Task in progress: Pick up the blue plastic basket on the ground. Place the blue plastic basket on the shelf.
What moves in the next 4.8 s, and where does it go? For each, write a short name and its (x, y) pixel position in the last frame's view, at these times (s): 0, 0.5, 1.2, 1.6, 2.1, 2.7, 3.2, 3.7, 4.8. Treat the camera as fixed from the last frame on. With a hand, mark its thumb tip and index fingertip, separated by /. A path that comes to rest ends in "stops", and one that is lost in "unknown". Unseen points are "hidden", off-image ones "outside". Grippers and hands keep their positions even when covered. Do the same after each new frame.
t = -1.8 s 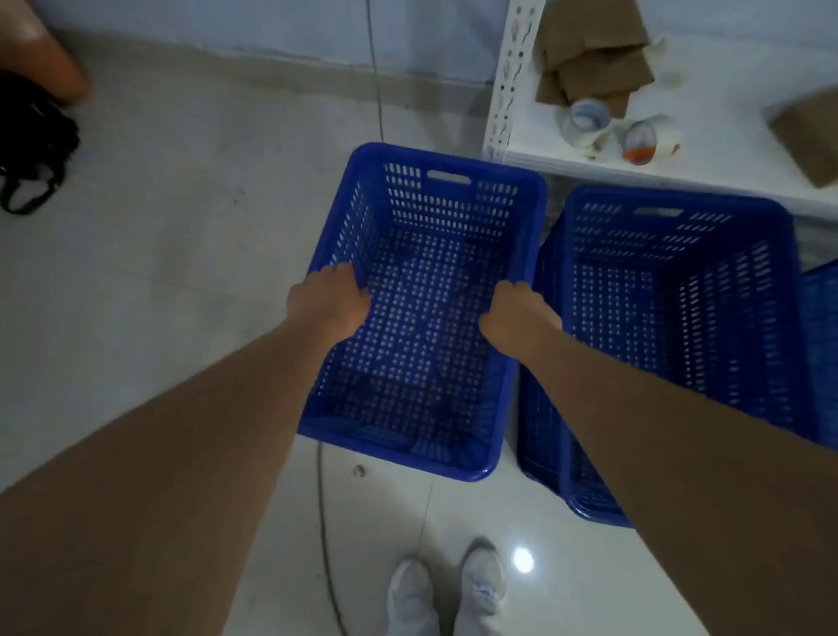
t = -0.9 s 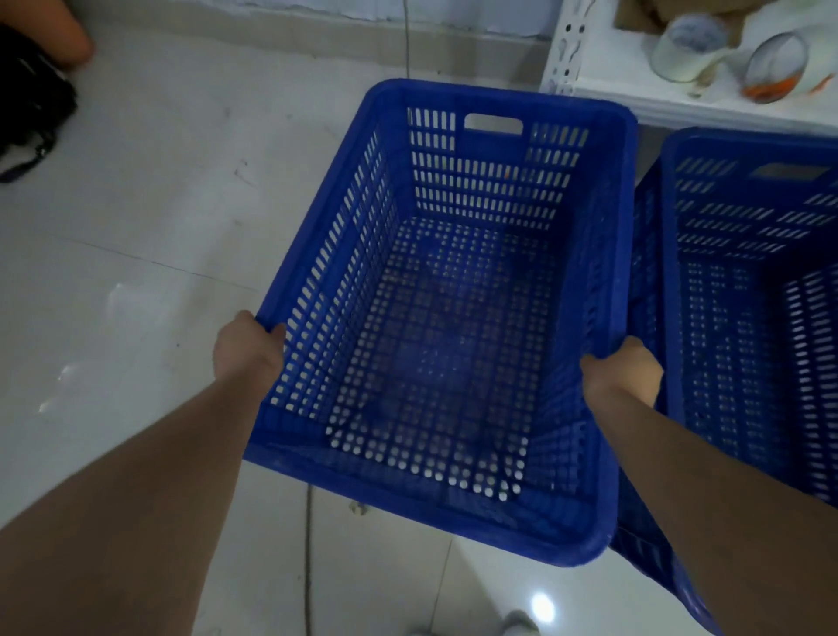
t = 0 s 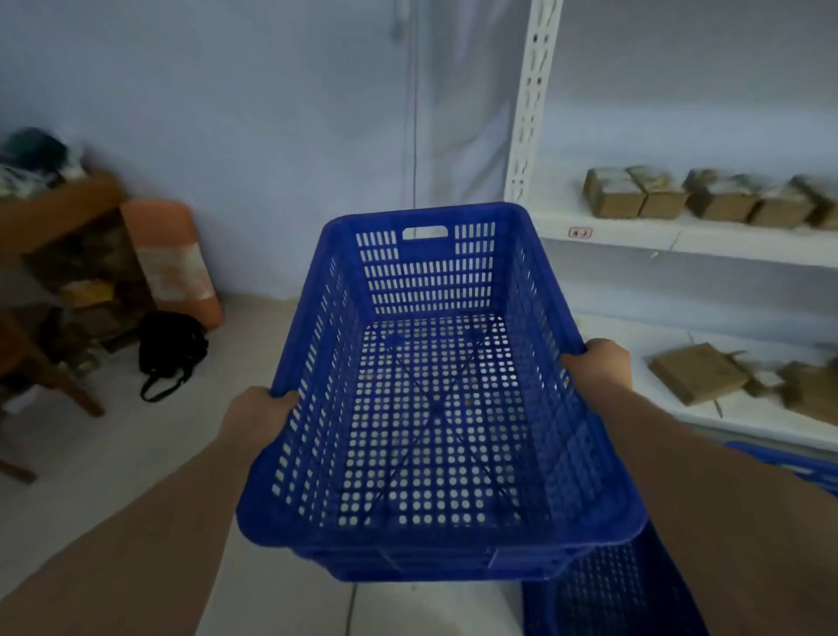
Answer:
large blue plastic basket: (435, 400) (653, 359) outside outside outside outside outside outside outside
left hand: (295, 388)/(288, 414) (442, 306)/(422, 312) outside outside outside outside outside outside outside
right hand: (571, 360)/(573, 368) outside unknown

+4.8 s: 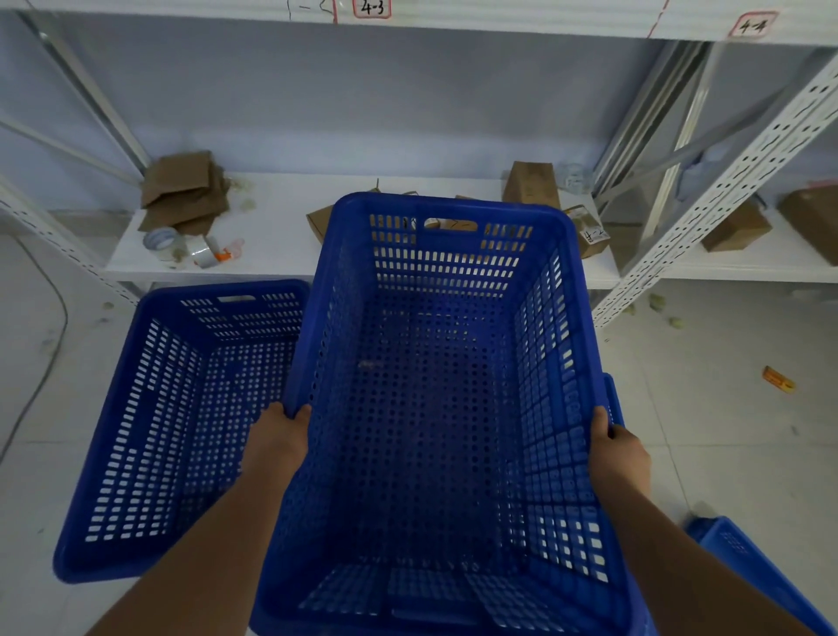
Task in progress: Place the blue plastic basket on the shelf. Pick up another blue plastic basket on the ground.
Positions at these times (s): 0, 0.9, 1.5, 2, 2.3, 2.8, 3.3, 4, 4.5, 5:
large blue plastic basket: (443, 420) (442, 418) (425, 420) (421, 418) (423, 417) (447, 408) (448, 408) (441, 381) stops
left hand: (306, 401)/(294, 414) (307, 405)/(298, 420) (284, 409)/(274, 425) (291, 402)/(282, 413) (293, 402)/(284, 418) (316, 400)/(312, 419) (313, 399)/(306, 418) (284, 342)/(268, 344) outside outside
right hand: (603, 409)/(593, 450) (602, 414)/(599, 460) (581, 415)/(576, 460) (584, 417)/(575, 460) (586, 417)/(577, 461) (601, 383)/(599, 425) (599, 378)/(595, 419) (533, 359)/(541, 350) (210, 351)/(233, 340) (139, 404)/(173, 390)

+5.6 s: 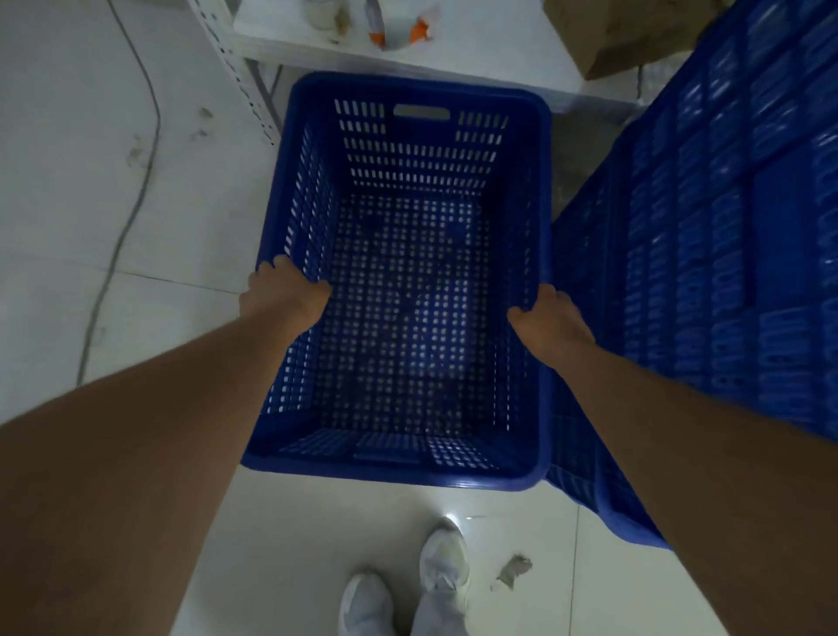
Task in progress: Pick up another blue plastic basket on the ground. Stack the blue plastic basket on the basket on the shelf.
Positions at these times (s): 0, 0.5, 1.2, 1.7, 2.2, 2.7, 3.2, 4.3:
large blue plastic basket: (409, 288) (406, 297) (193, 254) hidden hidden hidden hidden hidden
left hand: (323, 281)/(281, 262) (277, 298)/(244, 291) outside unknown
right hand: (512, 304)/(535, 284) (529, 317)/(555, 310) (682, 134)/(705, 176) unknown

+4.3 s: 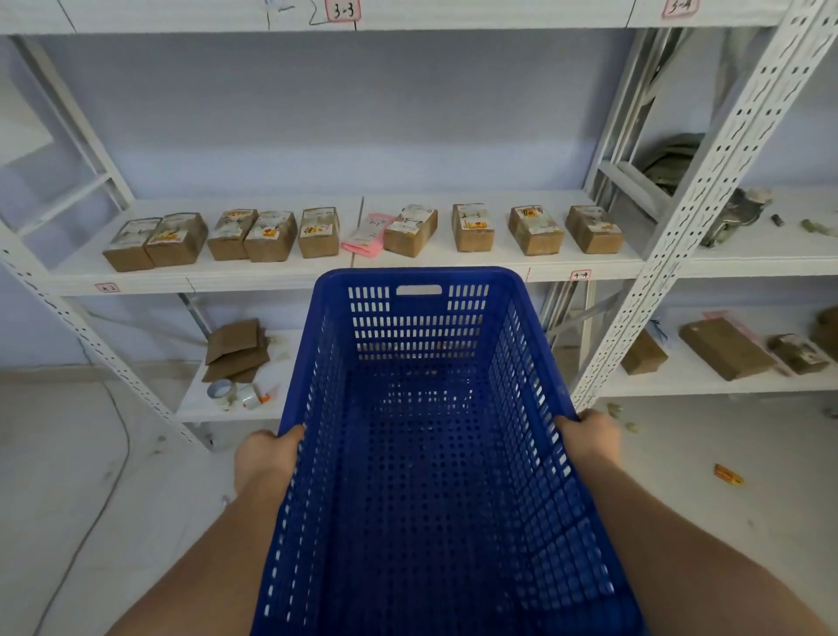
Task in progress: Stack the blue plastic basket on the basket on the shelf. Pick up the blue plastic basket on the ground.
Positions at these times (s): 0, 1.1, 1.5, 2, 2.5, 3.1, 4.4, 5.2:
left hand: (297, 425)/(293, 450) (297, 430)/(287, 449) (296, 453)/(290, 425) (412, 459)/(400, 451) (806, 618)/(766, 585) outside outside outside
right hand: (560, 420)/(566, 428) (558, 421)/(563, 426) (566, 449)/(579, 441) (607, 509)/(605, 510) outside outside outside outside

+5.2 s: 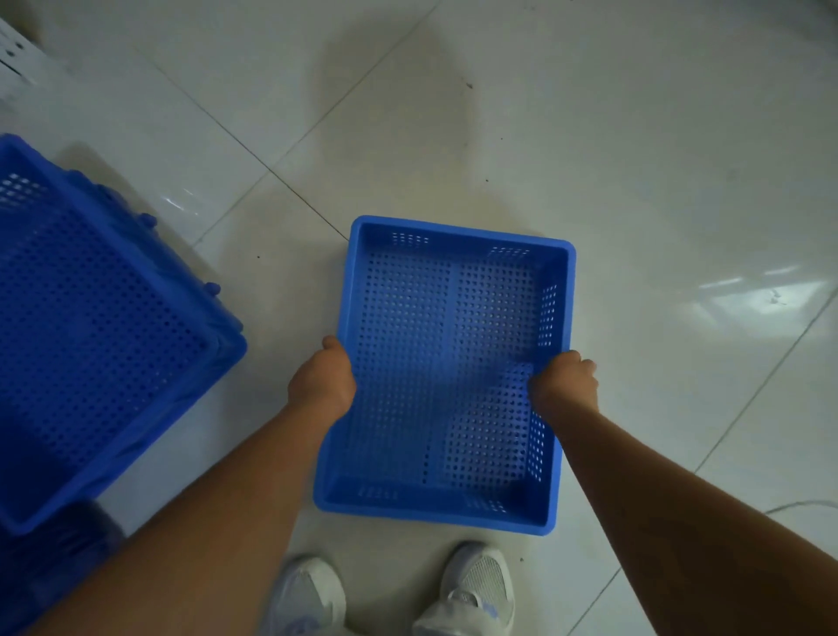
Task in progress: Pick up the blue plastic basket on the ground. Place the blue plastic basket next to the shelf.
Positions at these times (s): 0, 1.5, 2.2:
shallow light-blue plastic basket: (448, 374) outside outside
left hand: (340, 366)/(329, 350) outside outside
right hand: (541, 383)/(570, 365) outside (6, 200)/(21, 181)

